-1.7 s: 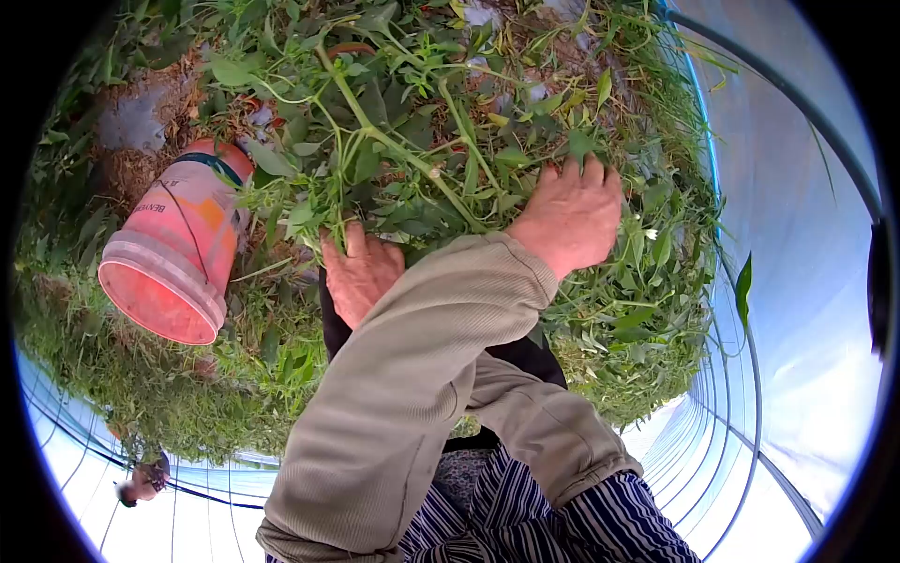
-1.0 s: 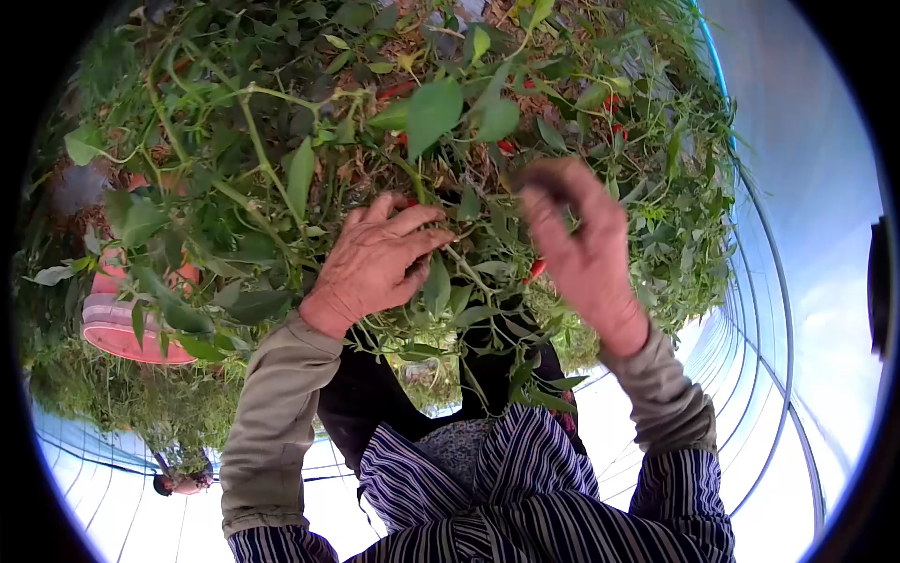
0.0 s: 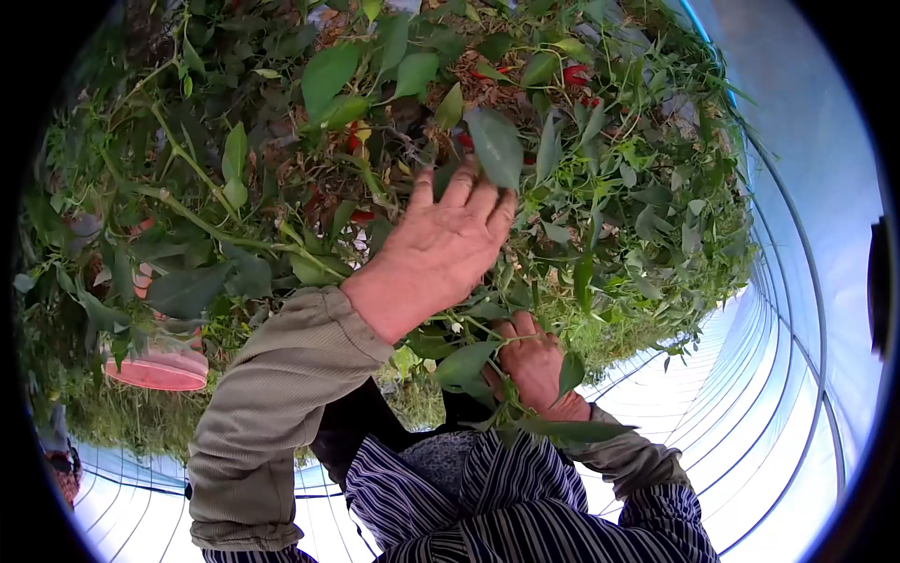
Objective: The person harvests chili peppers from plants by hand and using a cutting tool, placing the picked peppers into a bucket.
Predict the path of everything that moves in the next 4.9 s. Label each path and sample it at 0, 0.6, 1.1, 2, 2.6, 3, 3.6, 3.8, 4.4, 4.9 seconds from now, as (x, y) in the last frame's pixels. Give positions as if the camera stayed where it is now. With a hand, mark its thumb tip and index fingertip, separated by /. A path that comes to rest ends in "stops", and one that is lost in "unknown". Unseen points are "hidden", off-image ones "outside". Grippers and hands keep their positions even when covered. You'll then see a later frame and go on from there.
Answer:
bunch of red chili peppers: hidden hidden (611, 135) (560, 160) (528, 178) (553, 228) (445, 128) (469, 123) (547, 113) (646, 112)
leafy chili plant: (408, 211) (418, 222) (446, 202) (435, 210) (418, 209) (401, 209) (383, 217) (375, 225) (399, 218) (421, 181)
left hand: (468, 254)/(493, 198) (437, 343)/(435, 338) (466, 294)/(473, 274) (461, 263)/(457, 250) (457, 260)/(457, 243) (458, 256)/(494, 224) (461, 244)/(496, 234) (457, 238)/(490, 228) (466, 259)/(499, 238) (485, 243)/(495, 228)
right hand: (499, 356)/(493, 333) (576, 362)/(573, 360) (595, 103)/(592, 104) (516, 273)/(507, 240) (520, 189)/(537, 186) (544, 232)/(552, 210) (452, 133)/(452, 127) (443, 159)/(448, 151) (529, 102)/(525, 108) (650, 103)/(653, 129)

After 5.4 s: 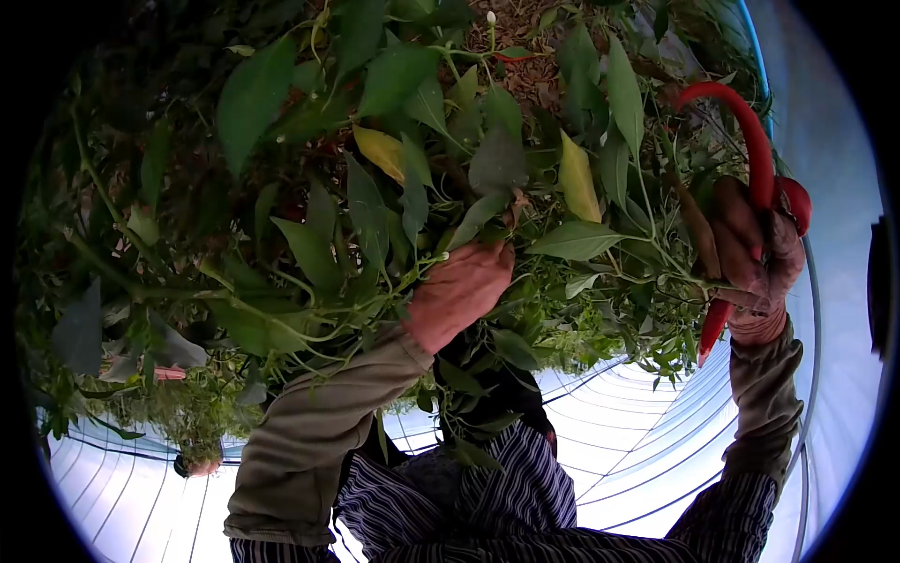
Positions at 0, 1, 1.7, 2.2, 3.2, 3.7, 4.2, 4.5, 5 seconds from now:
bunch of red chili peppers: (757, 183) (484, 166) (613, 284) (375, 161) hidden (140, 463) (133, 417) (111, 376) hidden
leafy chili plant: (436, 225) (399, 247) (326, 226) (285, 220) (266, 59) (266, 59) (266, 59) (266, 59) (327, 39)
left hand: (494, 271)/(500, 252) (471, 276)/(476, 243) (245, 257)/(252, 206) (234, 260)/(266, 210) outside (172, 487)/(175, 454) (203, 441)/(208, 429) (195, 419)/(203, 412) (181, 385)/(183, 380)
right hand: (774, 209)/(753, 237) (492, 191)/(493, 170) (579, 300)/(595, 273) (351, 110)/(348, 120) unknown

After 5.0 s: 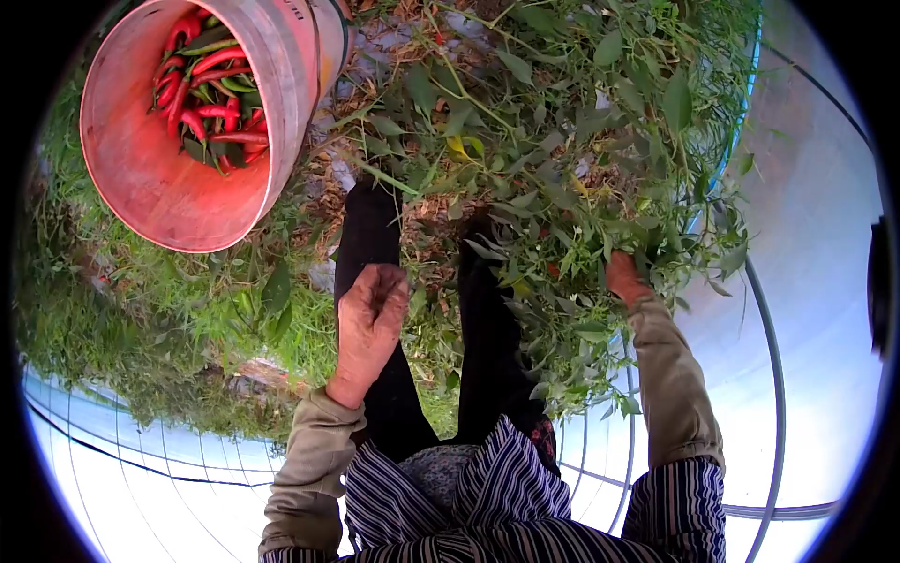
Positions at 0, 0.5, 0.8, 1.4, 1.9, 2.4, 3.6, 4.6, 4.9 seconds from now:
leafy chili plant: (570, 176) (586, 169) (585, 198) (532, 223) (496, 205) (498, 214) (452, 238) (454, 205) (450, 200)
left hand: (403, 284)/(402, 280) (617, 24)/outside (657, 89)/(644, 50) (520, 133)/(541, 110) (506, 130)/(523, 107) (513, 120)/(530, 99) (473, 118)/(492, 96) (509, 123)/(525, 102) (509, 135)/(523, 97)
right hand: (595, 261)/(602, 255) (578, 292)/(584, 280) (567, 301)/(577, 284) (570, 352)/(574, 333) (549, 252)/(546, 238) (522, 202)/(527, 194) (630, 311)/(624, 313) (494, 148)/(496, 139) (500, 144)/(494, 142)

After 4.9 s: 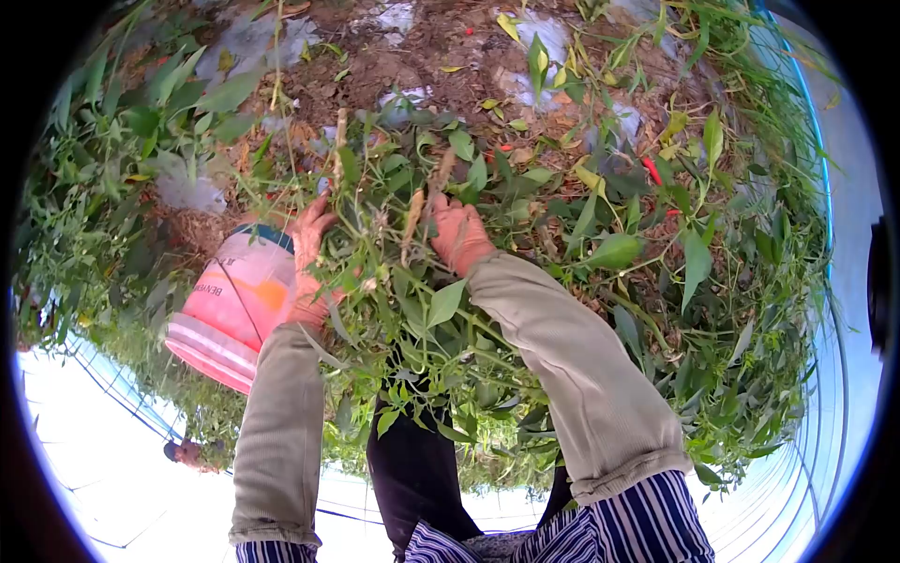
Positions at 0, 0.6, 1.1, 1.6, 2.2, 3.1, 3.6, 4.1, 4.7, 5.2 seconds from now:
pink plastic bucket: (232, 307) (232, 307) (232, 307) (251, 322) (193, 308) (184, 238) (180, 237) (175, 230) (177, 237) (145, 272)
green chili pepper: hidden (565, 45) (183, 417) hidden hidden hidden hidden hidden hidden hidden
leafy chili plant: (436, 303) (442, 244) (379, 286) (379, 286) (379, 286) (379, 286) (379, 286) hidden hidden hidden
left hand: (364, 249)/(336, 210) (317, 322)/(286, 301) (343, 434)/(321, 420) (356, 438)/(341, 422) (322, 437)/(312, 425) (377, 416)/(377, 404) (341, 415)/(345, 408) (292, 443)/(290, 435) (198, 420)/(202, 407) (155, 348)/(163, 338)
right hand: (432, 220)/(434, 218) (555, 56)/(561, 42) (182, 430)/(161, 390) (226, 370)/(227, 346) (165, 354)/(167, 348) (159, 270)/(172, 268) (161, 275)/(174, 263) (159, 265)/(171, 255) (162, 272)/(171, 255) (138, 311)/(143, 303)

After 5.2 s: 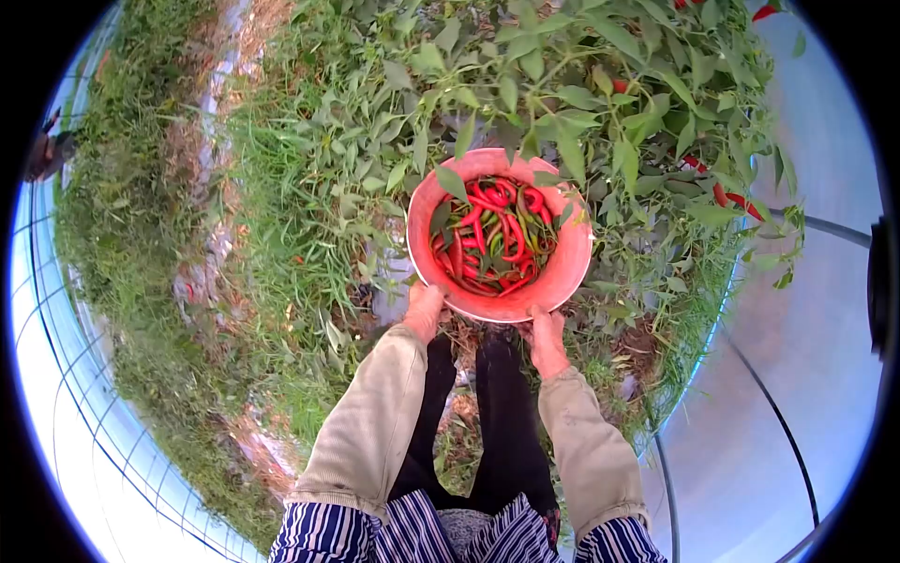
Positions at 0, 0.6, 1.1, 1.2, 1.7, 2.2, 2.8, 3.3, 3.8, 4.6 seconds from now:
pink plastic bucket: (499, 234) (257, 374) (174, 356) (145, 275) hidden outside outside stops
left hand: (449, 286)/(445, 279) (251, 468)/(253, 461) (170, 455)/(176, 449) (112, 403)/(126, 399) unknown
right hand: (531, 307)/(529, 304) (318, 442)/(323, 437) outside outside unknown

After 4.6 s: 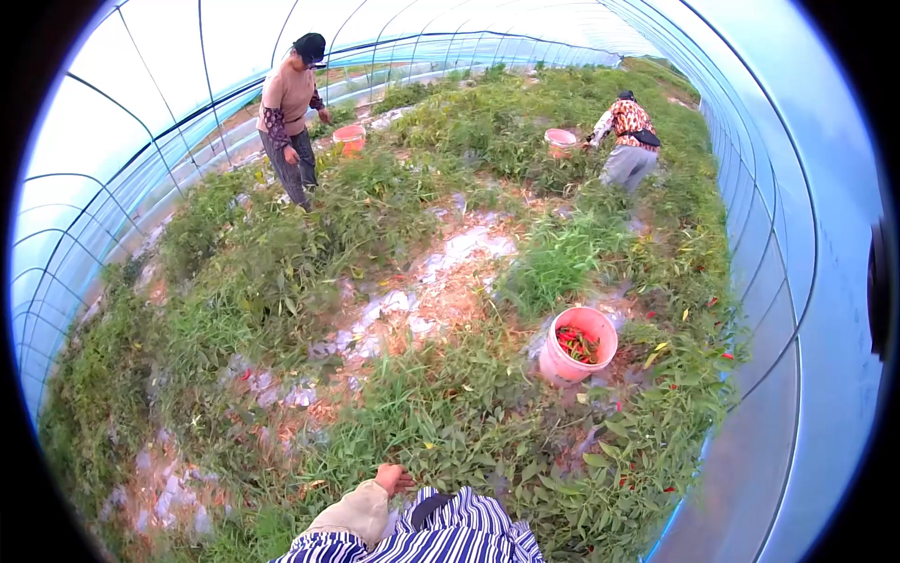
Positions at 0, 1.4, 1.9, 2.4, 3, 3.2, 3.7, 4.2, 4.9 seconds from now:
right hand: (548, 539)/(550, 539) outside (530, 562)/(529, 562) (529, 553)/(529, 554) (529, 556)/(528, 557) (527, 560)/(527, 561) outside stops

